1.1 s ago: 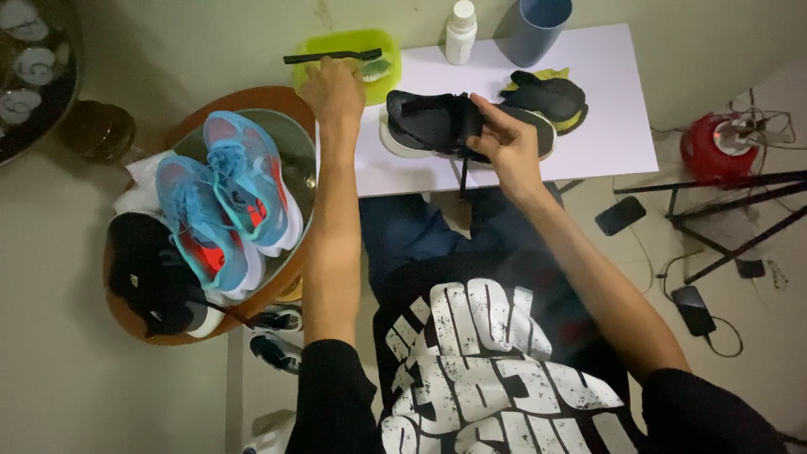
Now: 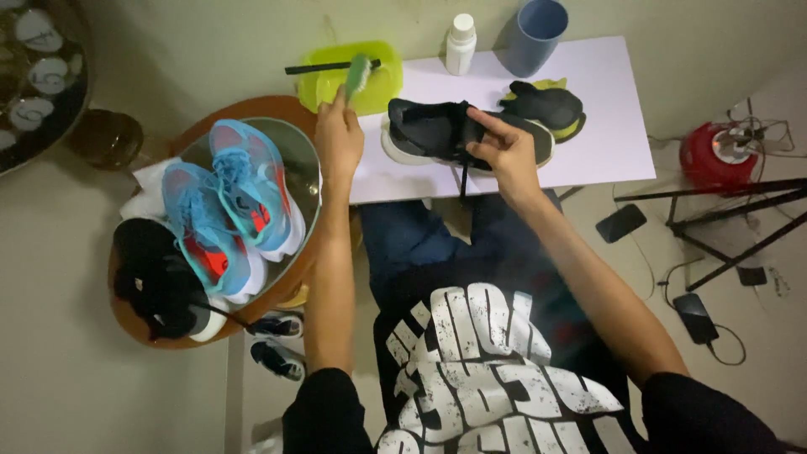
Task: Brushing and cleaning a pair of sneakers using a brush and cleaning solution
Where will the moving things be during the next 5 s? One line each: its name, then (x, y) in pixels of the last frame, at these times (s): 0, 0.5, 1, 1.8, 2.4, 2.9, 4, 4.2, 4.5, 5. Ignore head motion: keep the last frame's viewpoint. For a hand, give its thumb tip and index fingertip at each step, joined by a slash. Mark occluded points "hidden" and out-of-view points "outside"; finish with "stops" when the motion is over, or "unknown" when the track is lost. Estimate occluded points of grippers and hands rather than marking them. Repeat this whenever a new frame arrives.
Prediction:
green cleaning brush: (354, 81) (467, 124) (469, 121) (470, 144) (459, 126) (466, 111) (469, 104) (460, 143) (480, 109) (476, 130)
left hand: (347, 107)/(341, 85) (463, 163)/(461, 125) (471, 159)/(465, 123) (465, 184)/(465, 148) (467, 162)/(455, 128) (480, 144)/(460, 108) (480, 138)/(470, 99) (458, 189)/(460, 144) (483, 151)/(482, 108) (468, 169)/(476, 129)
right hand: (468, 148)/(469, 110) (466, 148)/(481, 103) (479, 149)/(500, 97) (476, 143)/(505, 89) (474, 137)/(513, 82) (478, 136)/(504, 95) (481, 139)/(510, 89) (479, 132)/(510, 93) stops

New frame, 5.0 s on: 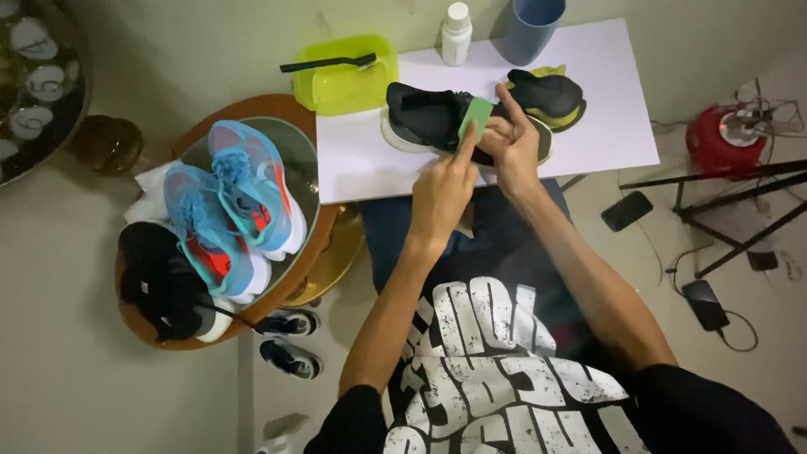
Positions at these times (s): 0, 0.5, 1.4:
green cleaning brush: (473, 125) (455, 129) (346, 84)
left hand: (467, 164)/(473, 123) (454, 168)/(455, 128) (332, 92)/(337, 94)
right hand: (475, 132)/(502, 86) (471, 131)/(497, 87) (467, 103)/(488, 119)

